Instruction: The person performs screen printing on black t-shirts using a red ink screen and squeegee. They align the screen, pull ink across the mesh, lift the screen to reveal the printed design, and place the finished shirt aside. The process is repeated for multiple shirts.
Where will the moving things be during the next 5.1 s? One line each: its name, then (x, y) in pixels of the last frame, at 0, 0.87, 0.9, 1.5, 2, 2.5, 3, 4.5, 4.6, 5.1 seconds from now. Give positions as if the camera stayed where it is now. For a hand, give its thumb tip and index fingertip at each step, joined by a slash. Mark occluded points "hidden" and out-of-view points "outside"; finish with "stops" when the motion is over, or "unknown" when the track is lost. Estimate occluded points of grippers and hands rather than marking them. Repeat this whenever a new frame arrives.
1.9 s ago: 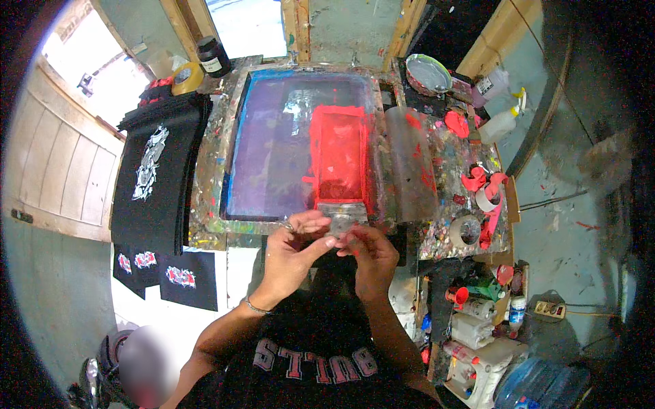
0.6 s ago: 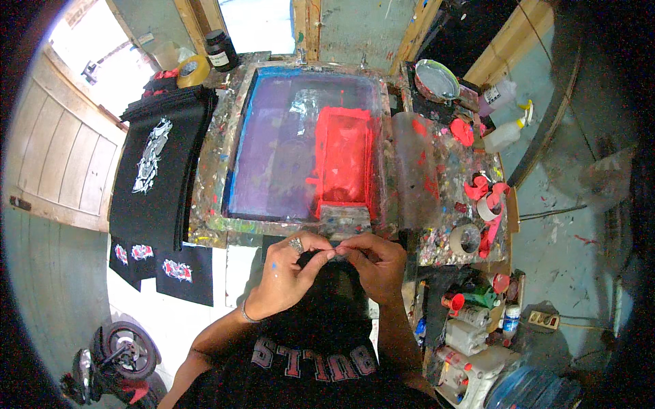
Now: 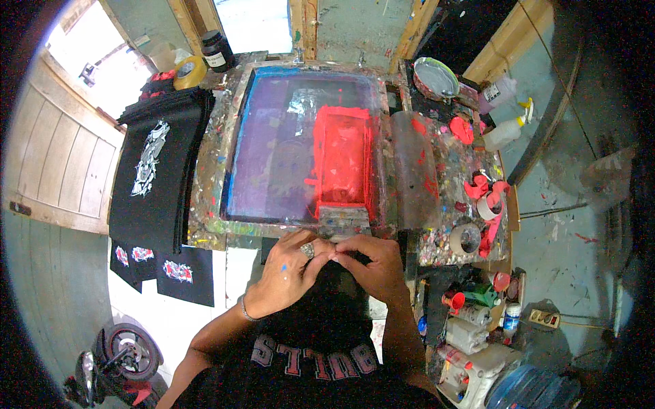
small piece of clear tape: (335, 252) (322, 252) (321, 252) (324, 236) hidden hidden hidden (252, 249) (252, 249) (259, 246)
left hand: (328, 255)/(328, 253) (320, 256)/(319, 238) (320, 255)/(317, 234) (305, 221)/(310, 217) outside outside outside (236, 248)/(240, 248) (236, 249)/(241, 249) (233, 241)/(239, 228)
right hand: (335, 256)/(338, 246) (330, 255)/(332, 249) (331, 254)/(332, 248) (339, 236)/(336, 232) outside outside outside (260, 235)/(258, 231) (260, 238)/(259, 236) (272, 235)/(273, 233)

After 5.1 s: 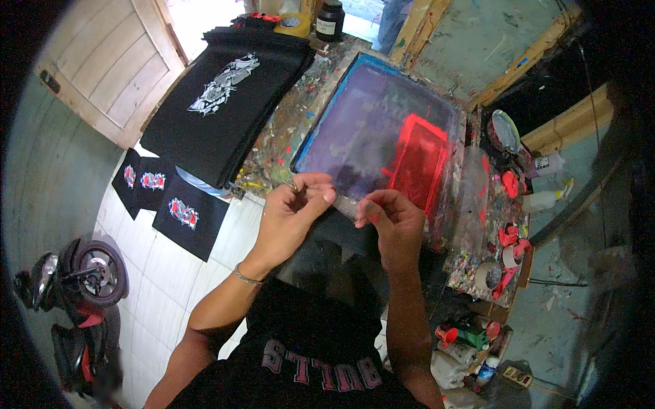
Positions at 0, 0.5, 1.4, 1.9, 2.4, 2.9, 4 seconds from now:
left hand: (323, 190)/(328, 181) (341, 394)/(348, 357) outside/(370, 403) (296, 275)/(297, 273) (242, 213)/(249, 212) (282, 205)/(266, 177) (325, 213)/(328, 166)
right hand: (365, 200)/(365, 199) (420, 385)/(422, 380) (429, 242)/(434, 239) (419, 243)/(424, 240) (422, 249)/(423, 251) (434, 300)/(437, 296) (425, 272)/(435, 266)

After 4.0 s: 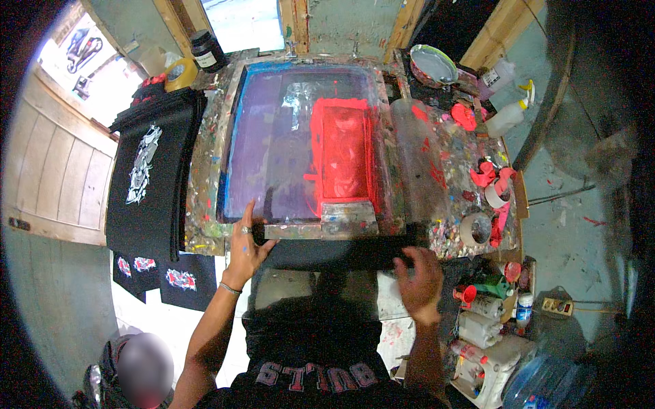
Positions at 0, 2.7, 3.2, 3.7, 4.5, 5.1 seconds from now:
screen printing frame with purple mesh and red ink: (302, 145) hidden hidden hidden (297, 106) (307, 149)
ink-stained squeegee: (348, 218) hidden hidden hidden (343, 125) (347, 220)
transparent plastic sheet with red marks: (422, 158) (422, 158) (422, 158) (358, 154) (417, 149) (417, 149)
left hand: (274, 242)/(251, 201) (331, 11)/(333, 13) (293, 51)/(289, 43) (333, 187)/(310, 158) (233, 181)/(136, 97) (267, 265)/(244, 222)

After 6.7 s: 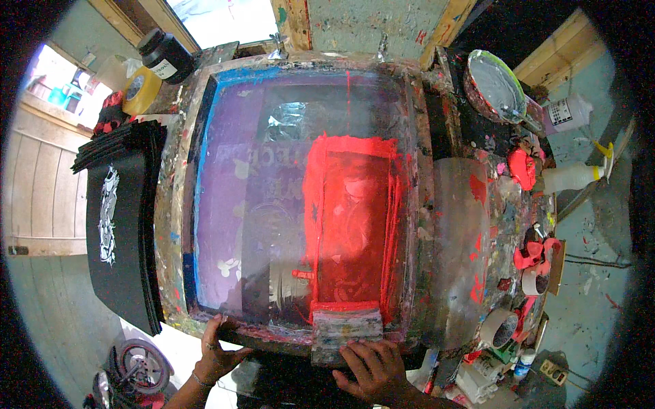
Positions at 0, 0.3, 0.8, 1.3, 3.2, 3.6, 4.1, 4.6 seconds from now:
left hand: (254, 352)/(219, 316) (252, 346)/(221, 314) (252, 349)/(219, 314) (250, 342)/(221, 315) outside outside outside outside

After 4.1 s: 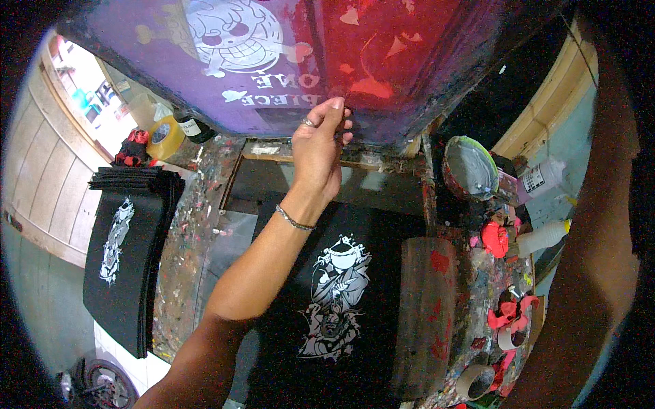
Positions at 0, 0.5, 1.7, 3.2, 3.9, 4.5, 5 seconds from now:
left hand: (336, 104)/(341, 101) (341, 103)/(344, 103) (351, 93)/(355, 94) (353, 86)/(355, 86) (358, 80)/(356, 84) (346, 86)/(340, 107) (361, 89)/(340, 106)

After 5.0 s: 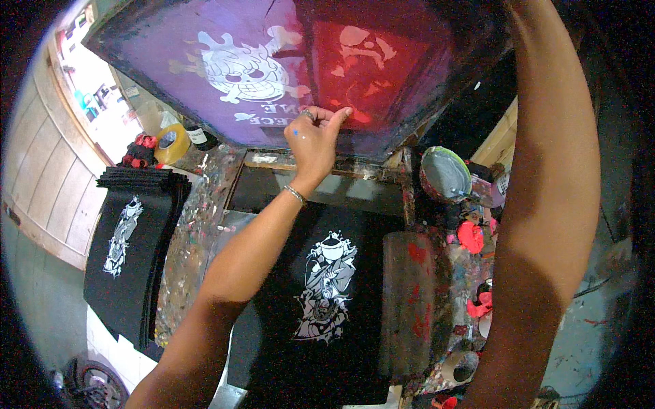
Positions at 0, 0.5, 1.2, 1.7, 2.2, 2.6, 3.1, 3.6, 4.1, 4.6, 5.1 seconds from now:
screen printing frame with purple mesh and red ink: (304, 63) (282, 77) (271, 286) (280, 266) (283, 263) (284, 262) stops
transparent plastic sheet with red marks: (407, 302) (407, 302) (407, 302) (407, 302) (419, 297) (428, 291) (444, 299) (409, 292) stops
left hand: (348, 109)/(331, 123) (308, 176)/(294, 171) (216, 362)/(209, 346) (229, 363)/(226, 347) (229, 364)/(224, 349) (230, 362)/(224, 350) (234, 363)/(230, 350) (234, 371)/(229, 355) stops
right hand: outside outside (295, 392)/(321, 368) (399, 355)/(430, 332) (435, 347)/(468, 324) (437, 336)/(462, 308) (427, 349)/(446, 328) (317, 393)/(312, 373) (319, 391)/(311, 373) (320, 397)/(311, 373) (318, 396)/(310, 373)

